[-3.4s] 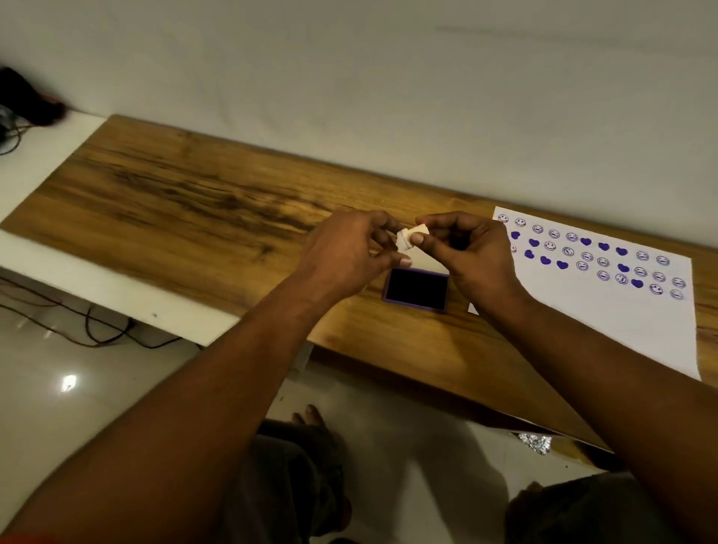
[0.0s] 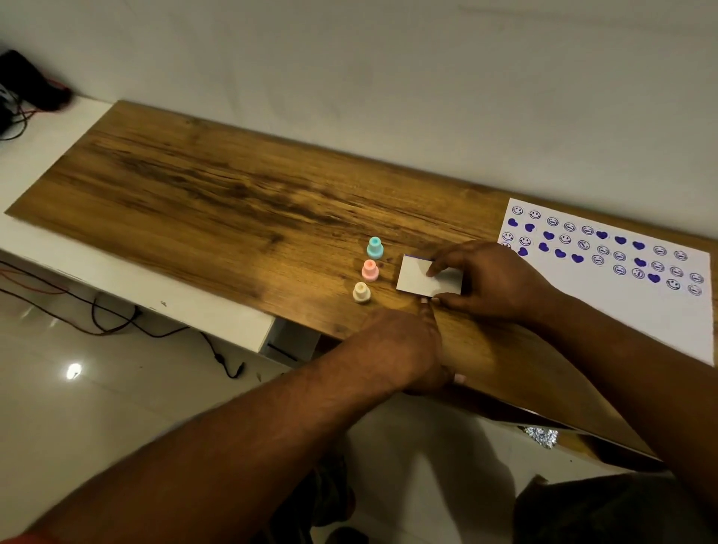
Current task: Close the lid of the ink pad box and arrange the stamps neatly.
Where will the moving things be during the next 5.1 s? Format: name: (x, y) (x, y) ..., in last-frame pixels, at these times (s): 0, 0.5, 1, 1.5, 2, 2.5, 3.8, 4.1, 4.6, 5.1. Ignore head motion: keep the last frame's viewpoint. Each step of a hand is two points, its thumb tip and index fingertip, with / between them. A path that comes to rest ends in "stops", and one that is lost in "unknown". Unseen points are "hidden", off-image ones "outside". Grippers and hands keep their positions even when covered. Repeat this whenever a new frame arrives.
purple ink pad box with white lid: (430, 277) (429, 278) (430, 257) (431, 251) (427, 246) (439, 198) (423, 192) stops
teal stamp: (375, 248) (375, 248) (375, 248) (375, 248) (375, 248) (375, 248) (401, 190) (409, 177) stops
right hand: (437, 300)/(428, 269) (431, 299)/(423, 259) (454, 275)/(426, 246) (418, 260)/(444, 248) (406, 271)/(437, 238) (430, 232)/(439, 199) (398, 194)/(394, 174) (406, 181)/(407, 161) (395, 249)/(380, 224) (377, 267)/(361, 245)

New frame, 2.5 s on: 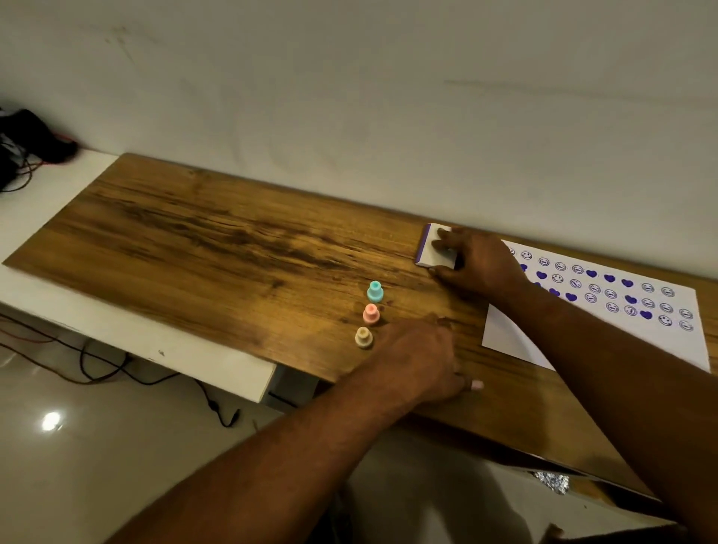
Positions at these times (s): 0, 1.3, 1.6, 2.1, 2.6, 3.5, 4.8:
white stamp: (363, 337) (363, 337) (363, 337) (363, 337) (363, 337) (363, 337) (397, 252)
teal stamp: (375, 292) (398, 235) (404, 222) stops
pink stamp: (371, 314) (371, 314) (371, 314) (371, 314) (371, 314) (401, 236) (400, 236)
left hand: (478, 381)/(437, 337) (456, 351)/(440, 317) (362, 223)/(370, 214) (343, 271)/(348, 260) (343, 269)/(349, 258) (344, 268)/(347, 257) (379, 251)/(380, 247)
right hand: (428, 275)/(434, 242) (396, 238)/(390, 220) (402, 225)/(403, 207) (396, 293)/(379, 269) (378, 310)/(361, 289) (396, 235)/(407, 222) (393, 248)/(407, 247)

